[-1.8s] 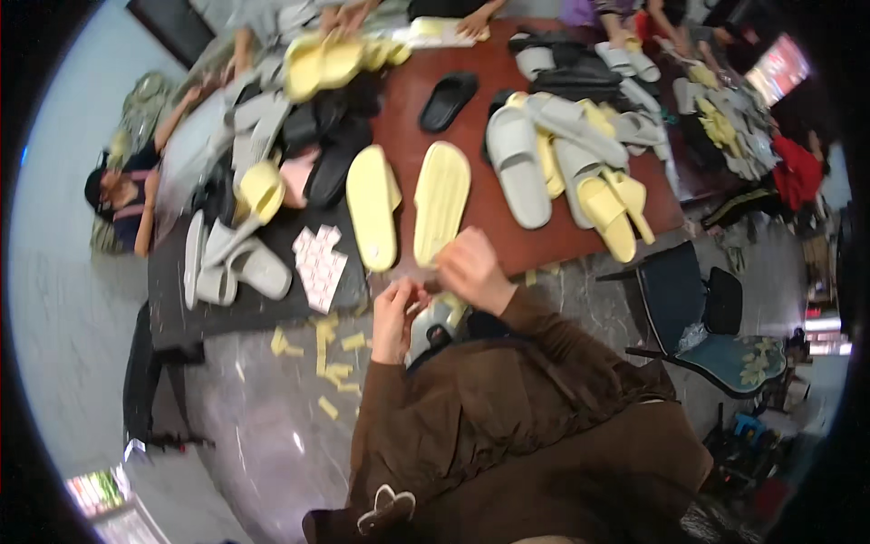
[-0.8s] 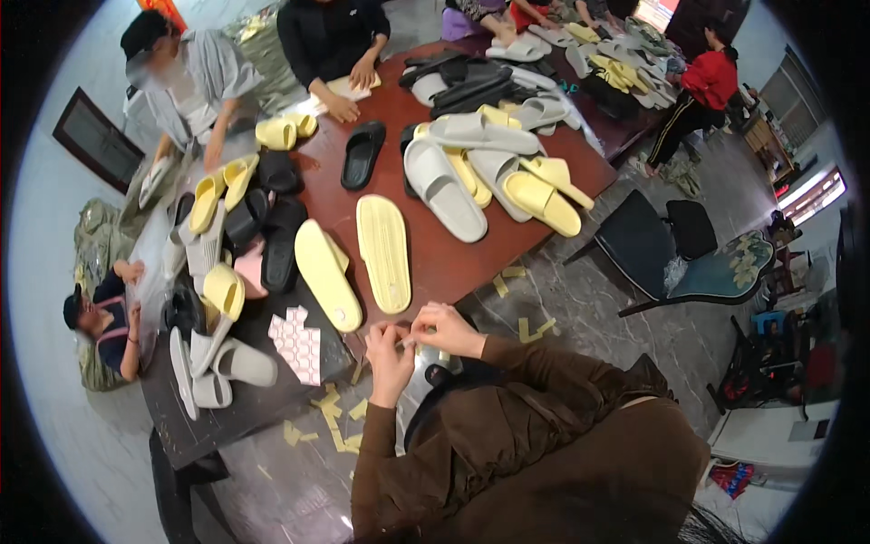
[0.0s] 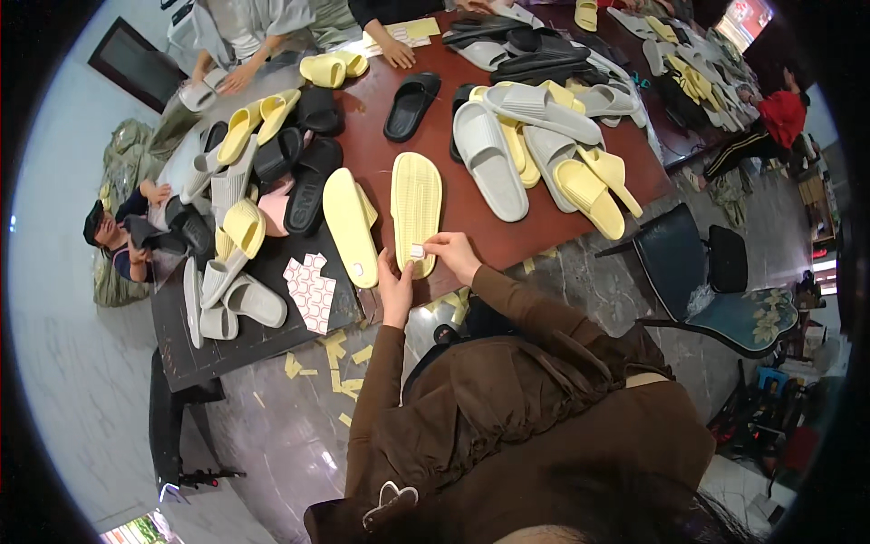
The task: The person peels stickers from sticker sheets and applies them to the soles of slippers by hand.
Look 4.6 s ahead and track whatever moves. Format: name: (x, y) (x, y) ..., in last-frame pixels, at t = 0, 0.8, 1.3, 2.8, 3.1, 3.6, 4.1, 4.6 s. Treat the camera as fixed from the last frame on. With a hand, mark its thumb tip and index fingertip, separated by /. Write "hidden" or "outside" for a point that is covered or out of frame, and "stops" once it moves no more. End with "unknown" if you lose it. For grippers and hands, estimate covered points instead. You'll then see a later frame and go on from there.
yellow slipper: (349, 227) (349, 227) (349, 227) (365, 224) (263, 262) (206, 239) stops
yellow slipper: (416, 212) (410, 208) (408, 216) (385, 211) (278, 220) (187, 254) hidden hidden
left hand: (410, 262)/(388, 246) (408, 253)/(395, 242) (414, 248)/(402, 248) (384, 259)/(377, 244) (287, 293)/(283, 274) (278, 311)/(267, 293) (337, 291)/(331, 261) (436, 264)/(425, 225)
right hand: (426, 246)/(424, 246) (412, 243)/(435, 227) (424, 235)/(436, 227) (415, 241)/(413, 236) (312, 262)/(310, 247) (333, 243)/(330, 227) (472, 256)/(477, 241) (595, 198)/(620, 179)

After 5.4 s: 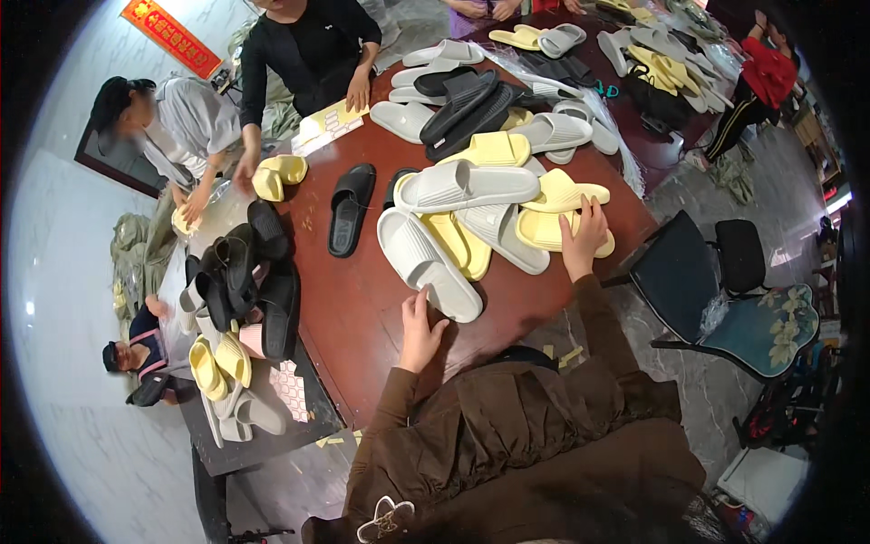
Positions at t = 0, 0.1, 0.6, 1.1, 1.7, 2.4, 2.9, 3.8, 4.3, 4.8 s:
light gray slipper: (428, 264) (428, 264) (406, 274) (362, 264) (394, 293) (452, 299) (473, 277) (225, 351) (210, 367) (218, 362)
light gray slipper: (469, 185) (469, 185) (427, 222) (287, 246) (349, 330) (405, 331) (425, 307) (208, 316) (194, 329) (202, 324)
left hand: (445, 324)/(426, 287) (441, 317)/(418, 289) (424, 319)/(413, 300) (383, 360)/(362, 340) (381, 368)/(365, 360) (436, 403)/(437, 394) (377, 471)/(379, 462) (374, 466)/(376, 466) (385, 436)/(384, 434) (366, 472)/(368, 474)
right hand: (563, 217)/(583, 196) (553, 215)/(571, 190) (411, 259)/(394, 244) (368, 252)/(353, 256) (391, 295)/(374, 306) (423, 301)/(414, 307) (457, 289)/(448, 292) (217, 330)/(204, 325) (214, 349)/(200, 346) (406, 439)/(406, 436)

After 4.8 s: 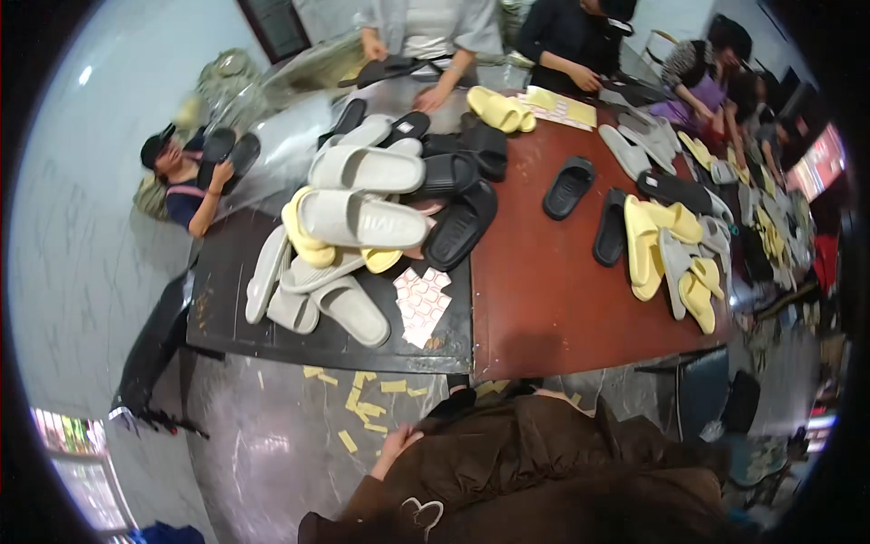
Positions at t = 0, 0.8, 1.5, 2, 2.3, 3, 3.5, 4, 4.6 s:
left hand: (417, 430)/(412, 433) (412, 395)/(411, 400) (377, 391)/(374, 398) (470, 413)/(484, 393) (496, 369)/(502, 355) (567, 367)/(568, 364) (562, 366)/(561, 360) (592, 333)/(590, 325) (585, 352)/(583, 341)
right hand: (524, 407)/(520, 405) (523, 427)/(513, 424) (553, 385)/(555, 390) (526, 405)/(534, 407) (572, 397)/(578, 403) (668, 268)/(666, 261) (671, 260)/(669, 253) (701, 288)/(708, 273) (706, 268)/(713, 257)

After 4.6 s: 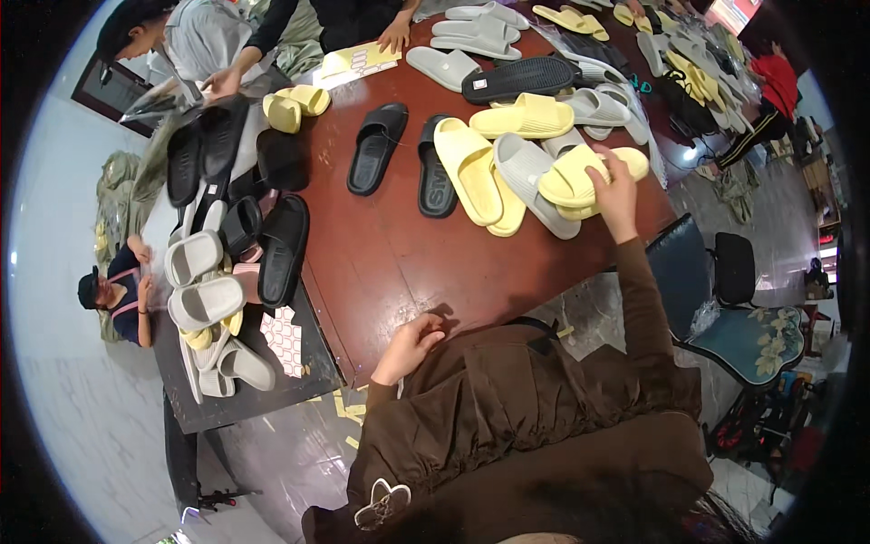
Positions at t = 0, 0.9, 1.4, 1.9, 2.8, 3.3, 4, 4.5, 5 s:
black slipper: (377, 148) (381, 143) (364, 168) (368, 217) (262, 379) (254, 428) (187, 347) (194, 356) (184, 368)
black slipper: (436, 166) (419, 157) (342, 225) (359, 280) (288, 428) (275, 464) (167, 368) (179, 369) (177, 386)
yellow slipper: (585, 203) (608, 199) stops
left hand: (443, 334)/(440, 320) (406, 148)/(393, 137) (346, 210)/(354, 197) (375, 259)/(385, 246) (279, 394)/(275, 379) (266, 454)/(261, 442) (184, 369)/(183, 368) (203, 365)/(200, 364) (248, 327)/(243, 311)
right hand: (594, 166)/(602, 147) (572, 238)/(574, 221) (471, 199)/(468, 176) (427, 254)/(428, 208) (548, 260)/(530, 288) (420, 310)/(416, 309) (398, 305)/(403, 304) (387, 302)/(389, 300) (351, 121)/(353, 115)

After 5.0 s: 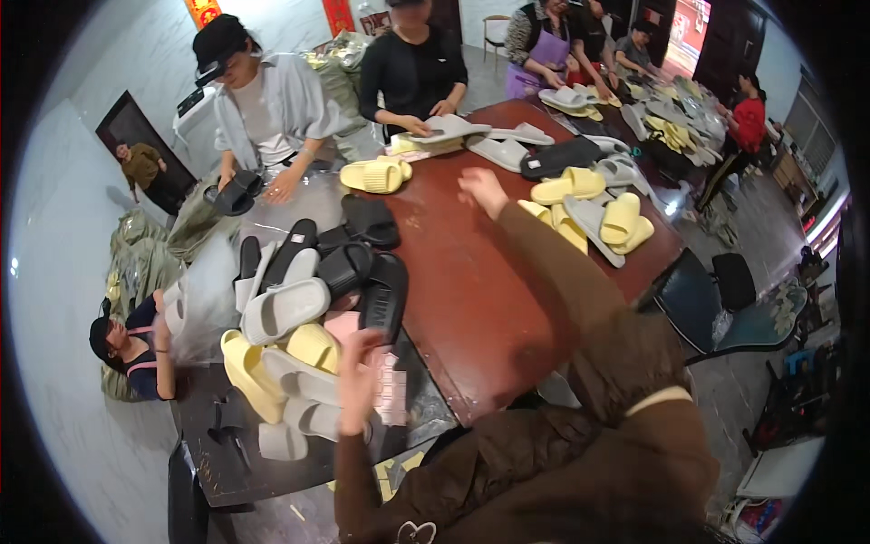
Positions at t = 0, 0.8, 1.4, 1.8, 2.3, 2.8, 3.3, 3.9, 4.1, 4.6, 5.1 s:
yellow slipper: (620, 219) (620, 219) (620, 219) (620, 219) (620, 219) (620, 219) (620, 219) (620, 219) (620, 219) (623, 218) (579, 265)
yellow slipper: (635, 237) (635, 237) (635, 237) (635, 237) (635, 237) (635, 237) (635, 237) (635, 237) (635, 237) (640, 233) (616, 249)
left hand: (378, 354)/(374, 336) (664, 319)/(677, 291) (289, 275)/(283, 276) (276, 294)/(271, 292) (546, 364)/(545, 355) (547, 344)/(542, 334) (539, 357)/(535, 348) (541, 356)/(538, 347) (541, 356)/(540, 346) (550, 342)/(550, 332) (549, 344)/(544, 331)
right hand: (462, 179)/(460, 176) (565, 98)/(563, 98) (483, 420)/(469, 408) (559, 434)/(547, 439) (646, 242)/(634, 225) (759, 335)/(763, 346) (761, 329)/(767, 346) (735, 339)/(731, 359) (598, 301)/(578, 283) (620, 223)/(625, 199) (577, 271)/(571, 241)

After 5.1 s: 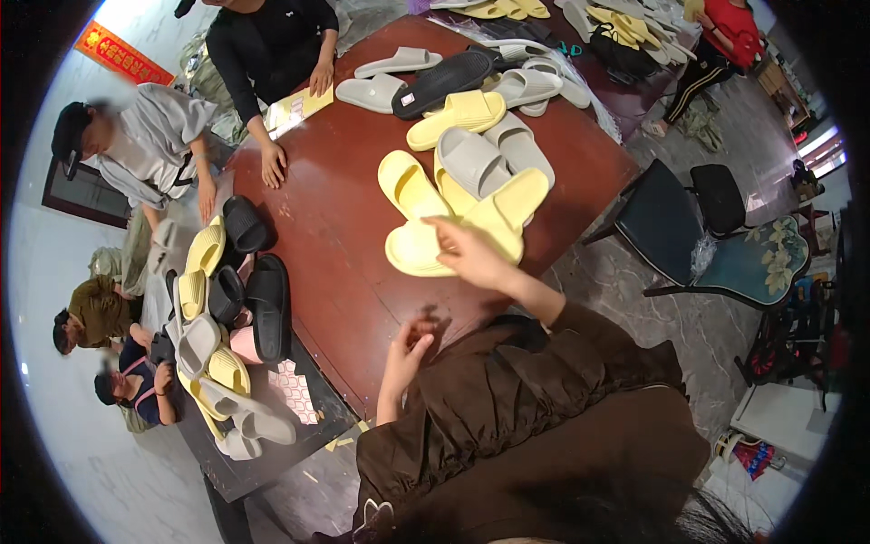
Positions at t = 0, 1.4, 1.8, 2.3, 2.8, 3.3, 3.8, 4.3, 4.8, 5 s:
yellow slipper: (442, 249) (361, 271) (314, 258) (369, 284) (369, 295) (379, 278) (391, 271) stops
yellow slipper: (507, 208) (406, 268) (304, 316) (345, 325) (333, 344) (342, 300) (333, 307) stops
left hand: (432, 338)/(428, 319) (390, 261)/(370, 258) (324, 299)/(331, 284) (358, 313)/(373, 300) (335, 401)/(330, 399) (357, 343)/(333, 344) (346, 406)/(325, 398) (342, 423)/(319, 412) (344, 409)/(330, 398) (340, 411)/(327, 399)
right hand: (441, 256)/(428, 216) (426, 303)/(439, 287) (469, 265)/(466, 250) (387, 313)/(383, 291) (399, 318)/(392, 306) (405, 311)/(398, 284) (355, 358)/(334, 341) (334, 389)/(312, 378) (321, 380)/(312, 365) (329, 379)/(320, 366)

